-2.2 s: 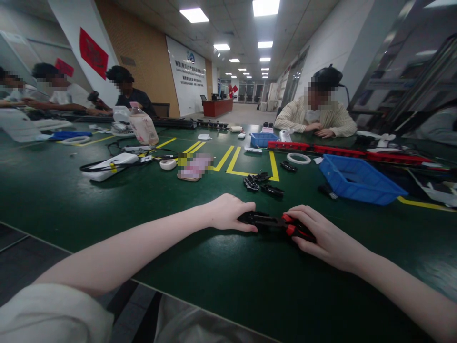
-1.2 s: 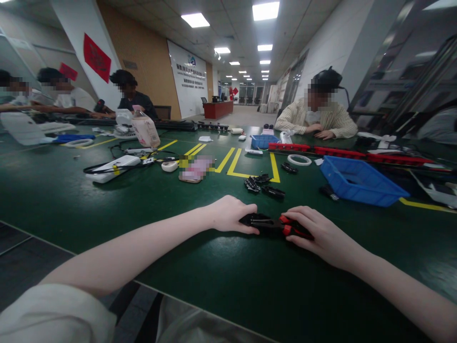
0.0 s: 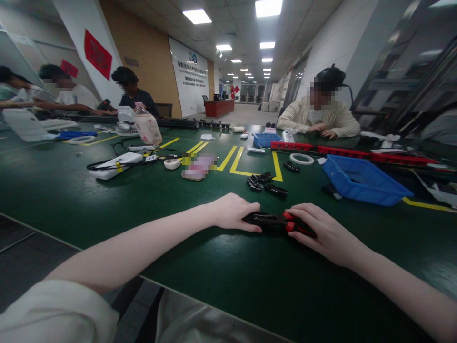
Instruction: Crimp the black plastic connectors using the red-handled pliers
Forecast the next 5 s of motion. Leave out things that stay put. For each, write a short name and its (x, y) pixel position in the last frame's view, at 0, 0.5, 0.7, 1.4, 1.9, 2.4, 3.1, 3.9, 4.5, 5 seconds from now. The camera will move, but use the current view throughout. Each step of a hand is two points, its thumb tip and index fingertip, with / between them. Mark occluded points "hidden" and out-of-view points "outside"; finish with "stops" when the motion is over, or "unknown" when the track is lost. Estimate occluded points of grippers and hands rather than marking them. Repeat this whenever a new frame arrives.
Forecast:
red-handled pliers: (288, 223) (290, 224) (291, 225) (291, 225) (290, 225) (289, 225) (294, 215) (296, 214) (292, 216) (293, 217)
left hand: (260, 233)/(252, 216) (260, 232)/(252, 216) (261, 232)/(253, 216) (262, 232)/(252, 216) (262, 233)/(252, 215) (261, 234)/(252, 216) (261, 230)/(252, 218) (267, 227)/(258, 214) stops
right hand: (292, 233)/(285, 215) (292, 234)/(285, 217) (294, 234)/(287, 219) (292, 236)/(289, 221) (291, 237)/(288, 224) (291, 237)/(288, 222) (303, 222)/(294, 206) (289, 219)/(294, 212) (293, 207)/(290, 215) (294, 207)/(291, 217)

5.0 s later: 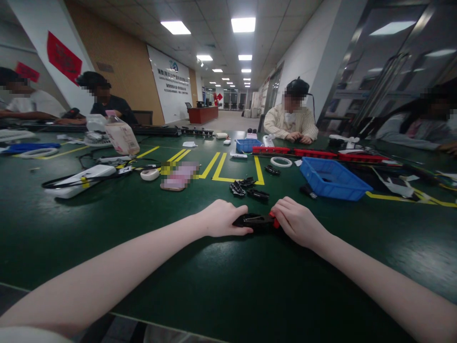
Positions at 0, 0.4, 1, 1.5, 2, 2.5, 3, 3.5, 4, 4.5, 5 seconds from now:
right hand: (273, 210)/(273, 220) (272, 211)/(272, 221) (272, 211)/(274, 221) (273, 211)/(271, 218) (275, 209)/(275, 216) (274, 211)/(273, 220) (272, 211)/(273, 220) (274, 210)/(274, 218) (274, 211)/(275, 221) (273, 212)/(276, 222) (267, 218)/(274, 223)

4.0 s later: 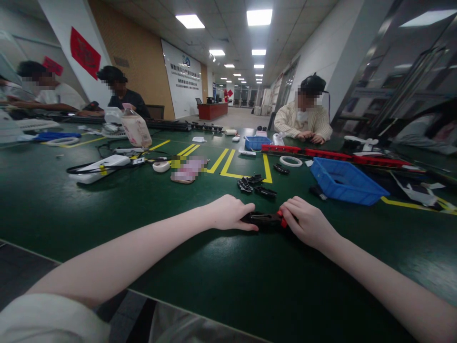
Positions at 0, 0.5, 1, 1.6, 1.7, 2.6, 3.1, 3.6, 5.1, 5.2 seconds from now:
right hand: (282, 209)/(282, 219) (281, 209)/(283, 220) (273, 216)/(280, 221) (275, 215)/(282, 221) (275, 215)/(281, 221) (275, 215)/(281, 220) (277, 212)/(280, 219) (281, 208)/(281, 217) stops

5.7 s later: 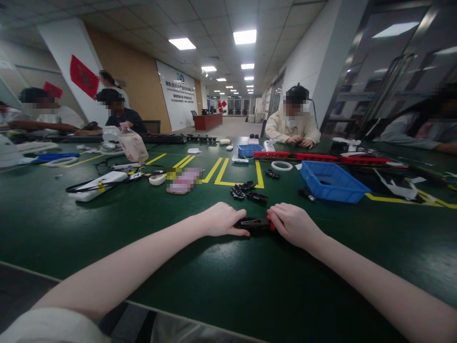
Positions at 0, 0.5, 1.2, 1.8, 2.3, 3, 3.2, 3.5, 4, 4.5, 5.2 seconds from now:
left hand: (249, 236)/(239, 221) (249, 236)/(240, 221) (249, 235)/(241, 222) (249, 235)/(241, 223) (249, 234)/(243, 223) (250, 235)/(244, 225) (250, 235)/(244, 223) (250, 233)/(249, 217) (253, 239)/(245, 228) stops

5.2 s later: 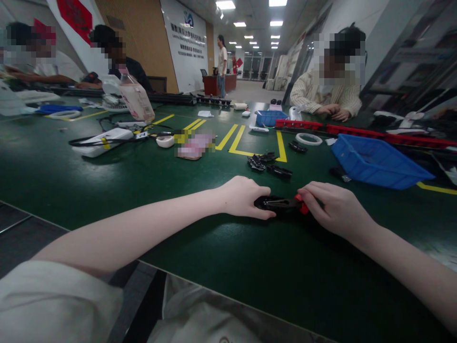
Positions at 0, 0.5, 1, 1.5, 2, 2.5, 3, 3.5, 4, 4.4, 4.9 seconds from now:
red-handled pliers: (301, 204) (303, 204) (298, 204) (304, 205) (302, 203) (309, 200) (311, 193) (312, 193) (320, 190) (308, 205) (312, 206)
black plastic connector: (268, 204) (268, 206) (267, 205) (269, 207) (268, 204) (268, 206) (261, 202) (259, 206) (258, 206) (257, 208) (260, 203)
left hand: (274, 216)/(259, 203) (275, 220)/(260, 204) (274, 220)/(260, 204) (274, 220)/(259, 205) (274, 217)/(259, 202) (273, 222)/(258, 205) (270, 222)/(246, 199) (251, 229)/(265, 184) (251, 226)/(271, 193) (249, 225)/(268, 188) (260, 215)/(267, 202)
right hand: (299, 194)/(301, 204) (303, 193)/(303, 202) (298, 194)/(298, 201) (302, 194)/(302, 200) (301, 193)/(301, 200) (310, 191)/(306, 195) (309, 186)/(308, 188) (307, 200)/(310, 189) (313, 200)/(315, 184) (305, 217)/(306, 192) (307, 218)/(309, 194)

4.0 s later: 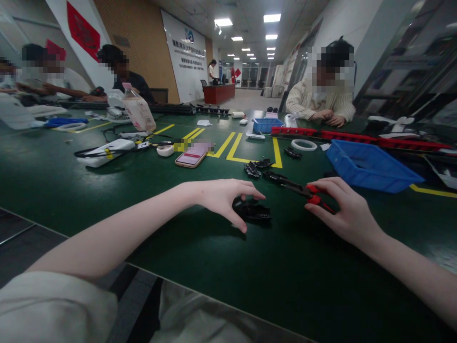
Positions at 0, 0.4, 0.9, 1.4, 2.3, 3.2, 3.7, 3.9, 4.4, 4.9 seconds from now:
red-handled pliers: (312, 194) (301, 210) (305, 211) (298, 214) stops
left hand: (246, 231)/(266, 199) (243, 230)/(263, 194) (255, 221)/(262, 207) (259, 224)/(256, 210) stops
right hand: (306, 204)/(308, 189) (298, 221)/(299, 197) (300, 222)/(301, 199) (297, 221)/(297, 206) (305, 209)/(297, 207) (303, 210)/(294, 207) (302, 210)/(294, 208) (302, 208)/(293, 207) (300, 212)/(292, 207) (303, 210)/(294, 206)

